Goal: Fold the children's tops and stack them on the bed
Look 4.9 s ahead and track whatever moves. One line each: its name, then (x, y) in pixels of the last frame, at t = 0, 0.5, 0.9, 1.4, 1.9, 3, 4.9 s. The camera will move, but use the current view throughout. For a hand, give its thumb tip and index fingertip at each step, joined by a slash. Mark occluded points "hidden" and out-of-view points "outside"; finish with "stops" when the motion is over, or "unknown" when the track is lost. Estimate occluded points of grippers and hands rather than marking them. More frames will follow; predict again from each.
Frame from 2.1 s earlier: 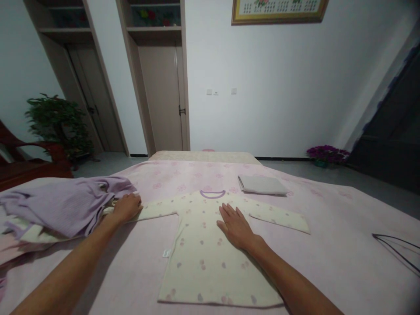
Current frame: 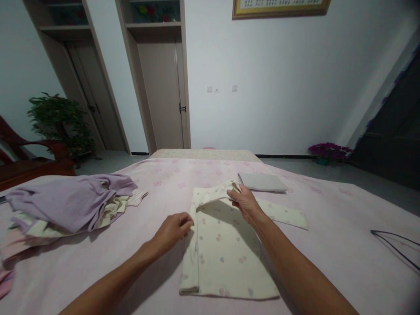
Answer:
cream patterned children's top with purple collar: (220, 238) (222, 226) (220, 224) (218, 226) (218, 228) (221, 227) hidden
left hand: (193, 226)/(194, 230) (200, 194)/(198, 202) (198, 194)/(195, 193) (194, 194)/(193, 195) (194, 193)/(193, 195) (205, 200)/(200, 192) unknown
right hand: (227, 190)/(229, 187) (211, 230)/(200, 226) (201, 252)/(193, 246) (192, 254)/(193, 252) (198, 271)/(193, 269) (197, 269)/(191, 243) (260, 220)/(252, 212)

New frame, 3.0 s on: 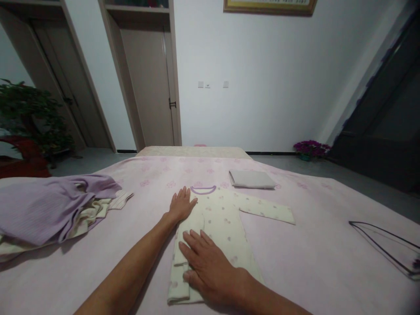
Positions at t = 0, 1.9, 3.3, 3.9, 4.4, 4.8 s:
right hand: (185, 275)/(179, 246) (251, 217)/(243, 209) (217, 194)/(213, 189) (220, 194)/(218, 190) stops

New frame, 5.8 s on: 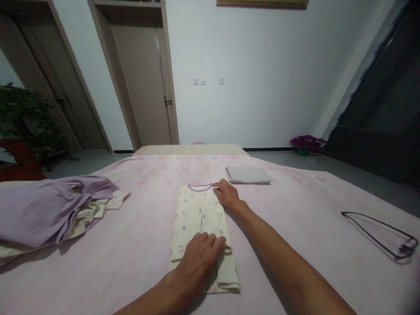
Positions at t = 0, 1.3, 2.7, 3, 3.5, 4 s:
left hand: (214, 252)/(222, 244) (215, 266)/(221, 261) (183, 285)/(188, 287) (169, 258)/(172, 259) (166, 258)/(172, 260) (170, 253)/(183, 242)
right hand: (216, 190)/(213, 186) (221, 194)/(219, 187) (223, 286)/(216, 289) (233, 251)/(227, 252) (236, 257)/(230, 259) (223, 260)/(213, 241)

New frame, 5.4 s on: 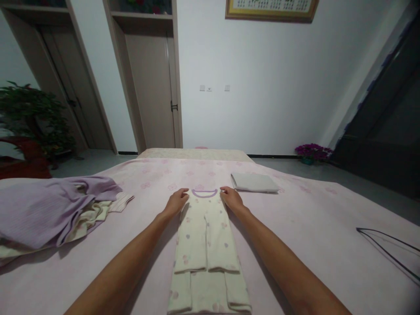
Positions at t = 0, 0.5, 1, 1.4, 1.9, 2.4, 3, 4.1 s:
left hand: (187, 196)/(189, 191) (184, 196)/(185, 191) (184, 193)/(185, 189) (196, 206)/(191, 197) (202, 234)/(201, 218) (203, 269)/(210, 251) (210, 274)/(212, 276) (216, 263)/(214, 266)
right hand: (222, 193)/(220, 189) (222, 193)/(216, 190) (222, 193)/(218, 191) (207, 209)/(207, 198) (203, 235)/(202, 217) (214, 257)/(207, 237) (240, 272)/(228, 270) (233, 271)/(234, 274)

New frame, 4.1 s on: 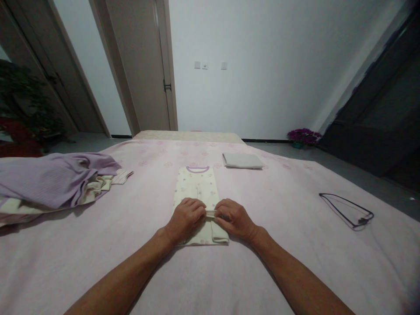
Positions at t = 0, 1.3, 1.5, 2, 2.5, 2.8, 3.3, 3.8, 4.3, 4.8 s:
left hand: (205, 214)/(203, 217) (202, 215)/(201, 220) (204, 216)/(205, 218) (204, 221)/(205, 223) (202, 223)/(204, 224) (203, 225)/(206, 226) (178, 216)/(179, 214) (175, 223)/(177, 224) (184, 195)/(185, 198) (193, 186)/(190, 177)
right hand: (217, 218)/(217, 220) (215, 220)/(211, 221) (216, 219)/(213, 222) (221, 222)/(215, 226) (215, 215)/(209, 216) (215, 211)/(207, 208) (207, 217)/(201, 216) (198, 222)/(196, 225) (197, 225)/(190, 221) (195, 223)/(190, 219)

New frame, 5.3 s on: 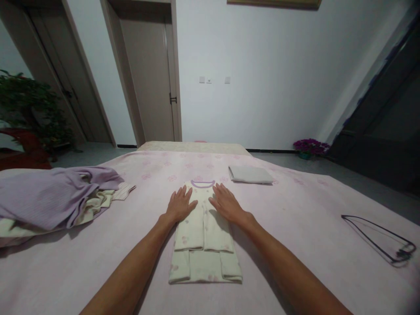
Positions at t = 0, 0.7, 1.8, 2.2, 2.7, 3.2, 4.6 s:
cream patterned children's top with purple collar: (204, 223) (204, 223) (204, 223) (204, 225) (204, 227) (204, 209) (203, 203)
left hand: (196, 202)/(191, 189) (198, 213)/(197, 197) (175, 242)/(183, 239) (175, 240)/(184, 238) (177, 241)/(186, 236) (181, 218)/(183, 221) (195, 210)/(196, 198)
right hand: (211, 200)/(212, 188) (212, 209)/(213, 195) (232, 234)/(221, 236) (230, 235)/(217, 229) (227, 240)/(218, 231) (226, 213)/(221, 215) (210, 213)/(208, 199)

